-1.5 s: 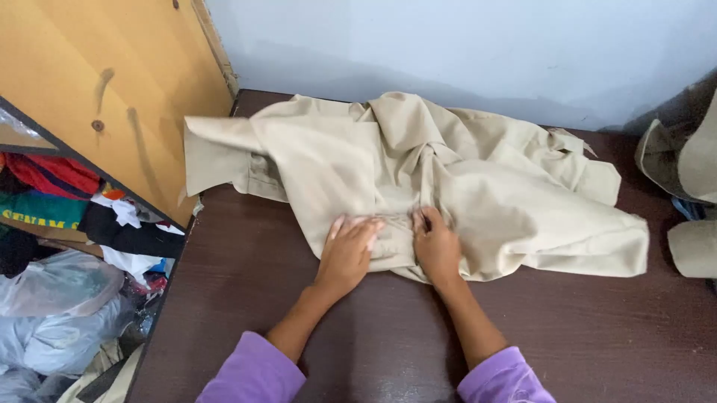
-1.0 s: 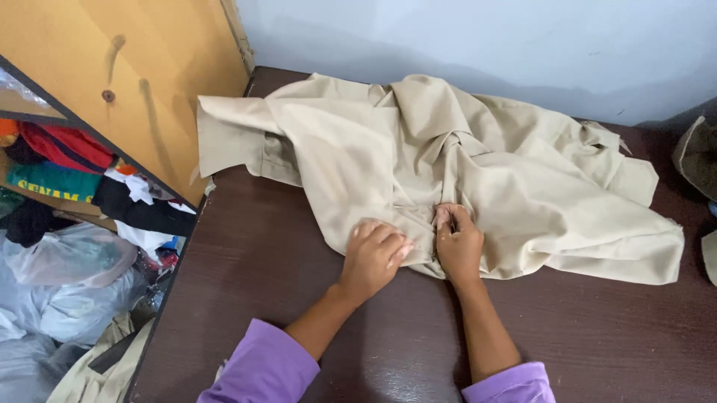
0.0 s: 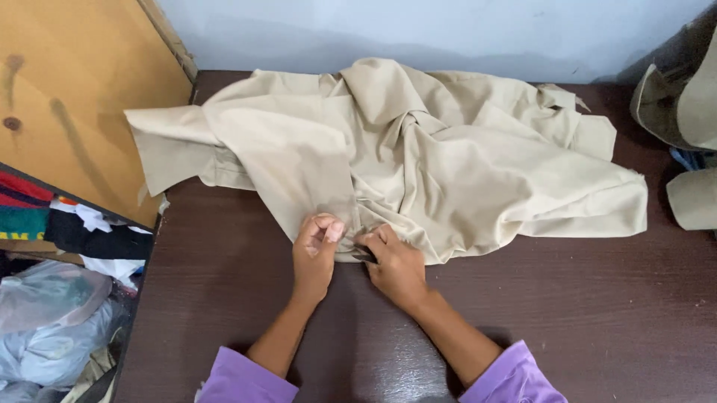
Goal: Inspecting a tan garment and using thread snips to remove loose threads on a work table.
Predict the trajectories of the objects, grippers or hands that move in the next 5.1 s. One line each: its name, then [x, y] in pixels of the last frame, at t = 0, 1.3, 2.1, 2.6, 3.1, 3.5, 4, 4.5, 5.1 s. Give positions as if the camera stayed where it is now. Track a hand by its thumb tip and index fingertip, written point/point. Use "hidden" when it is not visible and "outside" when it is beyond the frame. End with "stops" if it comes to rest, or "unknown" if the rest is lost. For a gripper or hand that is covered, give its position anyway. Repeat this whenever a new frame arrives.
tan shirt: [398, 157] [393, 157] [393, 158] [390, 158] [393, 158] [395, 154] [404, 166] [395, 221] [422, 223]
black thread snips: [365, 255] [381, 235] [375, 251] [386, 236] [384, 238] [385, 233] [389, 263] [405, 195] [468, 196]
left hand: [338, 221]/[339, 230] [354, 233]/[356, 231] [351, 232]/[355, 233] [355, 237]/[359, 233] [354, 240]/[352, 240] [356, 298]/[356, 304] [335, 203]/[333, 191] [345, 273]/[341, 234] [336, 294]/[348, 267]
right hand: [366, 251]/[359, 243] [379, 240]/[377, 246] [373, 258]/[374, 253] [386, 241]/[386, 253] [383, 244]/[386, 256] [388, 239]/[392, 254] [369, 272]/[366, 257] [400, 205]/[404, 176] [459, 203]/[464, 176]

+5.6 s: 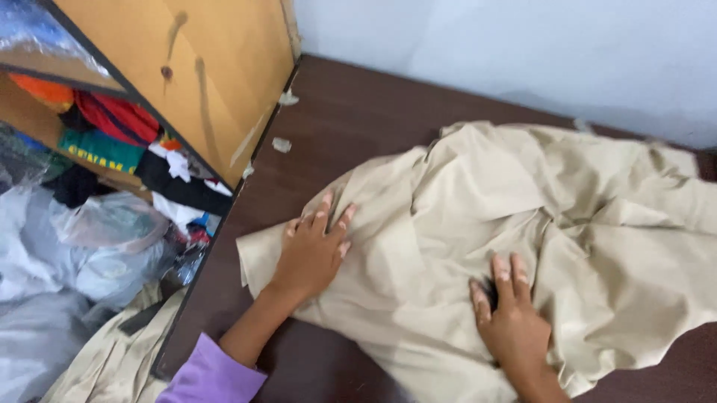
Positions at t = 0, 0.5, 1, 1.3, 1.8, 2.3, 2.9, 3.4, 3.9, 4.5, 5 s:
tan shirt: [493, 246] [513, 194] [516, 190] [514, 187] [521, 188] [494, 196] [546, 229] [550, 233] [542, 228] [556, 235] [548, 232]
black thread snips: [490, 292] [531, 192] [454, 262] [458, 213] [467, 126] [537, 193] [530, 290] [547, 298] [555, 298] [529, 303] [531, 301]
left hand: [346, 243]/[352, 208] [410, 277]/[407, 238] [414, 285]/[397, 231] [413, 283]/[397, 228] [412, 288]/[401, 241] [412, 296]/[411, 258] [462, 298]/[468, 276] [467, 341]/[477, 299] [469, 341]/[476, 303] [565, 221]/[574, 213] [497, 162]/[497, 164]
right hand: [474, 287]/[497, 256] [518, 200]/[543, 171] [437, 262]/[438, 258] [495, 351]/[500, 384] [456, 129]/[451, 144] [528, 184]/[522, 161] [521, 294]/[518, 267] [536, 299]/[521, 276] [539, 299]/[524, 278] [514, 298]/[500, 290] [519, 296]/[503, 291]

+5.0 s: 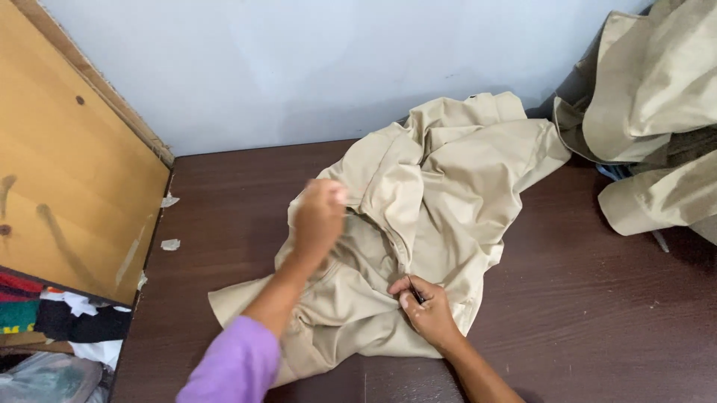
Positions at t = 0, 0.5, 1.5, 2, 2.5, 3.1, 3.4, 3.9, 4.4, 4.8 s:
tan shirt: [409, 229] [396, 236] [320, 210] [335, 207] [341, 211] [333, 283] [333, 277] [331, 269] [334, 260] [332, 259]
black thread snips: [416, 292] [490, 299] [458, 214] [497, 191] [487, 235] [474, 290] [468, 308] [482, 287] [482, 283] [482, 280]
left hand: [335, 193]/[340, 193] [308, 400]/[308, 348] [155, 259]/[133, 237] [209, 259]/[227, 236] [173, 282]/[151, 295] [321, 300]/[326, 263] [289, 294]/[291, 257] [351, 233]/[360, 219] [372, 213]/[371, 215] [392, 340]/[397, 339]
right hand: [405, 292]/[392, 293] [462, 291]/[499, 281] [432, 225]/[423, 207] [480, 205]/[473, 196] unknown

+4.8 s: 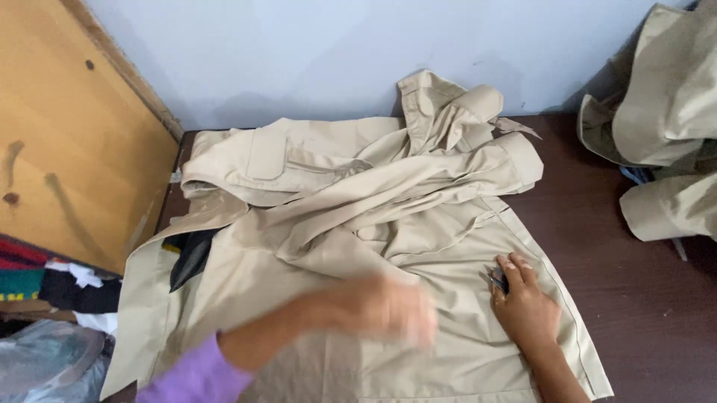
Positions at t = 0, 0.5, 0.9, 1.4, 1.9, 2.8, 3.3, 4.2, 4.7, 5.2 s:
tan shirt: [353, 252] [358, 255] [357, 257] [358, 251] [345, 258] [349, 107] [334, 198] [310, 211] [307, 203] [342, 186]
black thread snips: [499, 280] [502, 280] [500, 278] [503, 278] [501, 278] [614, 152] [518, 265] [464, 222] [439, 202] [488, 236]
left hand: [413, 338]/[418, 337] [375, 174]/[375, 176] [390, 351]/[398, 362] [364, 147]/[360, 143] [234, 162]/[215, 143] [184, 62]/[173, 75] [319, 260]/[321, 251] [285, 239]/[287, 218] [289, 276]/[289, 241] [301, 229]/[314, 207]
right hand: [494, 289]/[500, 260] [497, 285]/[502, 259] [496, 287]/[502, 257] [497, 287]/[502, 259] [497, 289]/[502, 260] [600, 145]/[591, 143] [514, 270]/[509, 257] [390, 283]/[388, 270] [443, 207]/[437, 189] [483, 243]/[487, 221]

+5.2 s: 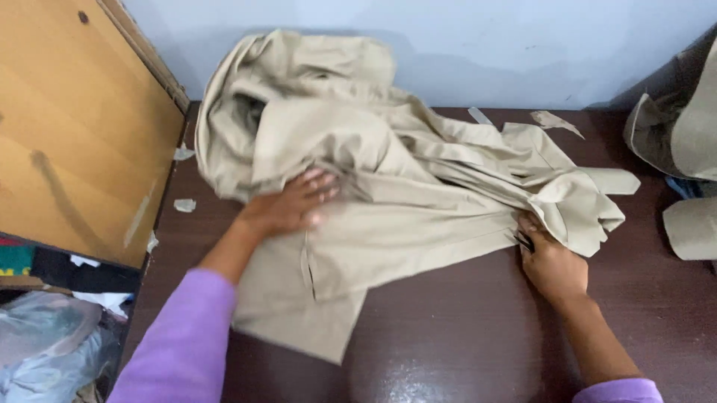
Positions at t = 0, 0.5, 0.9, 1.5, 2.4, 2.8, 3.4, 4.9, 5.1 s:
tan shirt: [370, 174] [373, 180] [384, 185] [370, 186] [365, 166] [362, 160] [352, 174] [339, 157] [335, 159]
black thread snips: [523, 240] [565, 261] [548, 260] [518, 259] [546, 247] [559, 241] [533, 245] [480, 245] [471, 233]
left hand: [320, 218]/[335, 194] [301, 230]/[329, 218] [299, 247]/[309, 224] [250, 227]/[260, 200] [358, 240]/[333, 206] [264, 201]/[274, 178] [459, 261]/[464, 234] [453, 238]/[468, 218] [445, 228]/[458, 208]
right hand: [517, 247]/[523, 224] [551, 260]/[574, 245] [596, 225]/[587, 225] [506, 265]/[515, 243] [643, 168]/[654, 173] [541, 243]/[549, 251] [518, 237]/[519, 235] [466, 235]/[465, 237] [456, 225]/[453, 231]

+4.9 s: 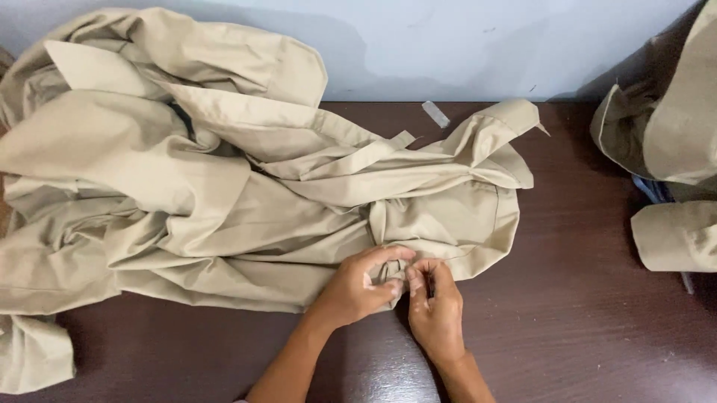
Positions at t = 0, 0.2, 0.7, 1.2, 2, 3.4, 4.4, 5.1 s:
black thread snips: [429, 284] [417, 274] [429, 268] [430, 289] [429, 293] [397, 272] [440, 307] [423, 318]
left hand: [394, 284]/[412, 256] [384, 270]/[401, 242] [379, 269]/[400, 239] [385, 279]/[410, 248] [380, 277]/[406, 246] [373, 263]/[397, 238] [373, 260]/[401, 242] [381, 257]/[399, 234]
right hand: [413, 272]/[412, 274] [399, 264]/[397, 270] [425, 280]/[425, 246] [414, 274]/[410, 275] [412, 279]/[409, 284] [405, 279]/[403, 260] [417, 291]/[410, 296] [408, 302]/[401, 302]

